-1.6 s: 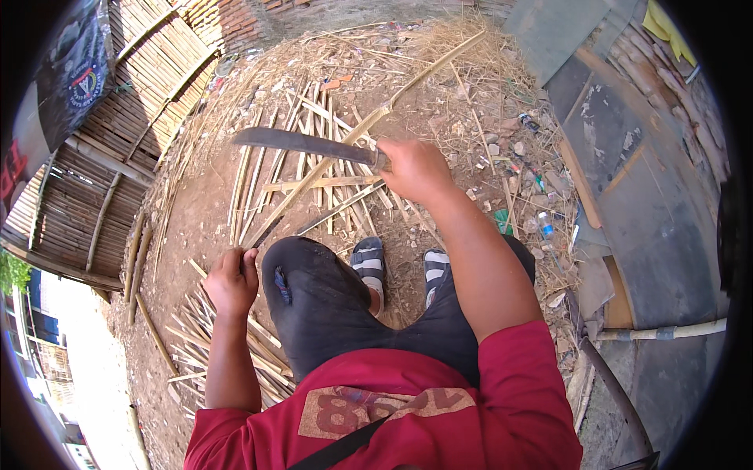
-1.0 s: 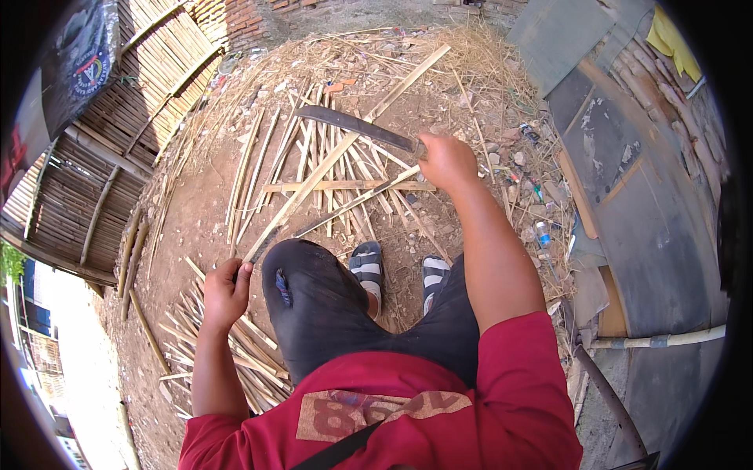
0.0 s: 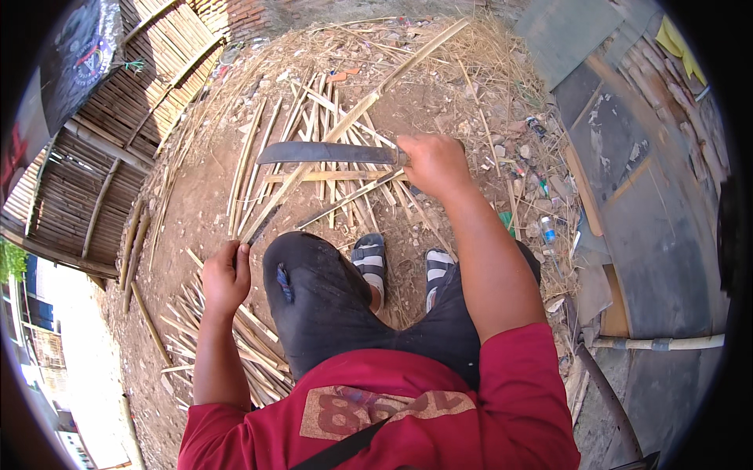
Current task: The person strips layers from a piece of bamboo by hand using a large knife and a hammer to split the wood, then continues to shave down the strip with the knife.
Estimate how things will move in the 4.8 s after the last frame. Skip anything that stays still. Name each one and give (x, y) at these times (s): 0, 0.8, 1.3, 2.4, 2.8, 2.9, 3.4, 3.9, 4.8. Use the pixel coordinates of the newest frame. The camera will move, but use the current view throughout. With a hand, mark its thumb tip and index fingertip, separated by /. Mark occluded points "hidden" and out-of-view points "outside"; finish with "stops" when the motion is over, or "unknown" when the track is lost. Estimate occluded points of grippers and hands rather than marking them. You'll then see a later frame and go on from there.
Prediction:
large knife with wooden handle: (347, 153) (443, 104) (451, 128) (415, 139) (434, 139) (417, 167) (411, 183) (412, 185) (437, 150)
long pale bamboo strip: (341, 127) (341, 194) (350, 130) (361, 118) (369, 117) (370, 115) (365, 124) (366, 125) (374, 117)
left hand: (245, 247)/(241, 254) (254, 219)/(259, 201) (303, 92)/(290, 90) (285, 60)/(309, 79) (292, 59)/(314, 77) (300, 57)/(322, 77) (307, 61)/(328, 79) (314, 60)/(334, 79) (314, 58)/(330, 74)
right hand: (411, 161)/(416, 146) (442, 138)/(463, 119) (448, 170)/(463, 163) (413, 187)/(424, 182) (421, 183)/(432, 179) (420, 197)/(430, 194) (417, 206)/(426, 204) (420, 204)/(429, 200) (426, 189)/(436, 183)

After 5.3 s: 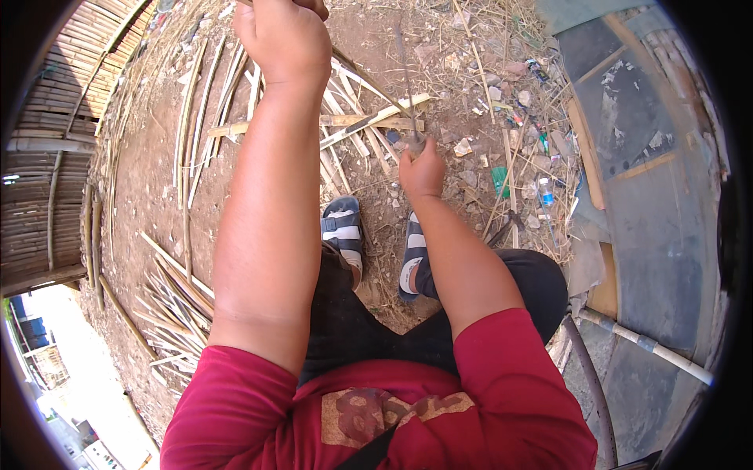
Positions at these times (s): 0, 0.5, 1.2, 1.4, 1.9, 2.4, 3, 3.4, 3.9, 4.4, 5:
large knife with wooden handle: (409, 100) (401, 77) (396, 137) (434, 89) (421, 99) (416, 102) (424, 78) (394, 123) (409, 107) (416, 109) (392, 118)
left hand: outside/(269, 2) outside outside/(296, 8) outside/(257, 4) outside/(249, 11) outside/(246, 12) outside/(259, 3) outside/(260, 3) outside outside/(250, 4) outside/(257, 0)
right hand: (402, 150)/(413, 143) (395, 142)/(410, 132) (404, 161)/(415, 156) (410, 137)/(425, 130) (403, 142)/(417, 136) (401, 148)/(413, 144) (402, 136)/(414, 129) (395, 168)/(406, 162) (396, 150)/(405, 149) (400, 149)/(411, 143) (393, 161)/(405, 152)

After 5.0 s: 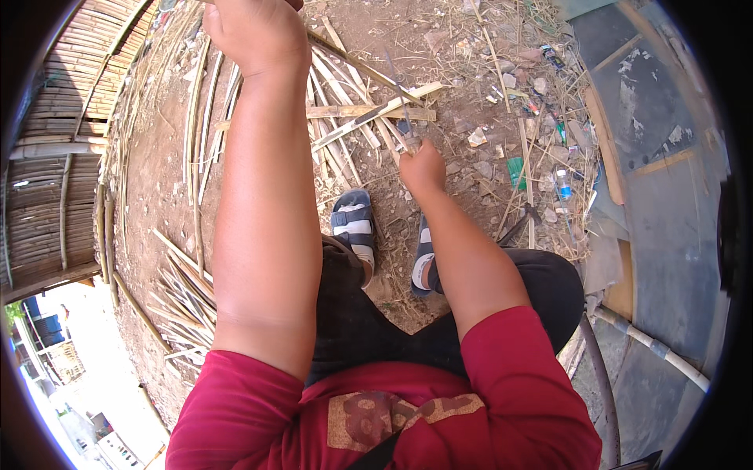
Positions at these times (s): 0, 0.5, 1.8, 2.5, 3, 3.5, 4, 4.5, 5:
large knife with wooden handle: (402, 108) (387, 113) (429, 68) (412, 110) (408, 112) (424, 71) (429, 118) (432, 152) (483, 59)
long pale bamboo strip: (339, 53) (336, 77) (342, 51) (342, 47) (343, 54) (346, 55) (351, 54) (341, 52) (237, 38)
right hand: (404, 153)/(417, 143) (406, 156)/(417, 146) (407, 121)/(417, 116) (401, 156)/(408, 153) (412, 156)/(423, 153) (407, 121)/(421, 114) (416, 161)/(430, 156) (422, 186)/(433, 184) (445, 95)/(457, 99)

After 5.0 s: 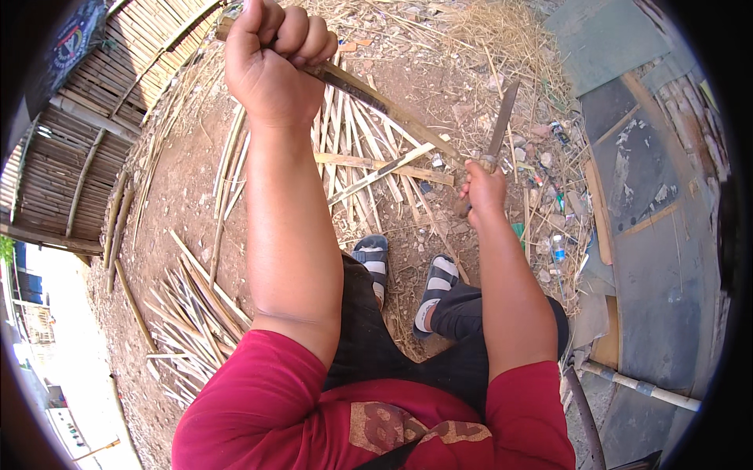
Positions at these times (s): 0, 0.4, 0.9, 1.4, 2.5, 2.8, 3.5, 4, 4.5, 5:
large knife with wooden handle: (499, 135) (571, 150) (550, 142) (541, 154) (528, 149) (513, 147) (475, 128) (547, 97) (598, 129) (507, 80)
long pale bamboo strip: (365, 94) (156, 156) hidden hidden hidden hidden hidden hidden hidden hidden
bamboo strip with dark patch: (382, 172) (382, 172) (382, 172) (382, 172) (382, 172) (379, 192) (384, 172) (462, 104) (507, 131) (456, 100)
left hand: (248, 1)/(260, 49) (152, 120)/(193, 164) (251, 361)/(238, 337) (290, 382)/(286, 378) (290, 240)/(279, 226) (291, 243)/(285, 230) (286, 237)/(285, 236) (320, 189)/(321, 184) (392, 221)/(387, 179) outside
right hand: (466, 162)/(475, 166) (547, 176)/(551, 179) (532, 158)/(535, 164) (529, 180)/(534, 186) (524, 174)/(530, 182) (511, 174)/(517, 180) (469, 158)/(479, 164) (508, 101)/(514, 107) (540, 127)/(554, 133) (475, 159)/(487, 138)

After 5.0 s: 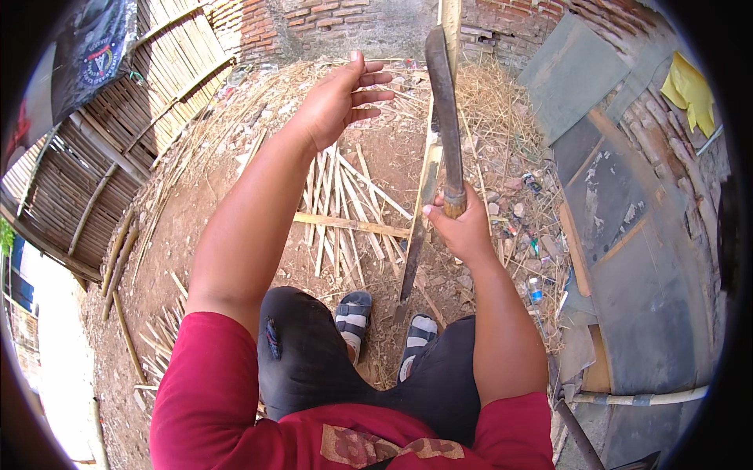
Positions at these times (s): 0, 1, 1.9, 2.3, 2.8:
large knife with wooden handle: (449, 141) (428, 215) (393, 184) (378, 262) (378, 279)
bamboo strip with dark patch: (431, 164) (295, 159) (295, 196) (283, 200) (286, 201)
left hand: (353, 49)/(381, 67) (186, 76)/(224, 82) (214, 117)/(236, 136) (223, 120)/(227, 142) (238, 115)/(239, 141)
right hand: (426, 209)/(437, 192) (454, 256)/(457, 236) (386, 225)/(399, 222) (381, 295)/(390, 290) (382, 307)/(390, 300)

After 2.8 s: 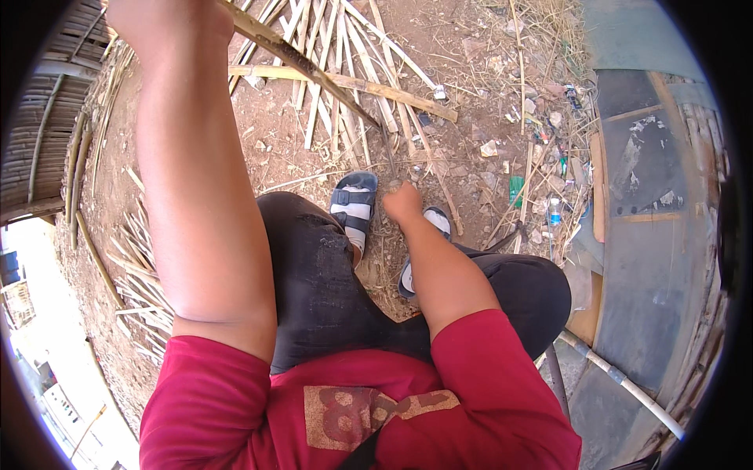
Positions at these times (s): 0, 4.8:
large knife with wooden handle: (389, 155) (420, 63)
right hand: (391, 192)/(400, 182) (392, 100)/(403, 97)

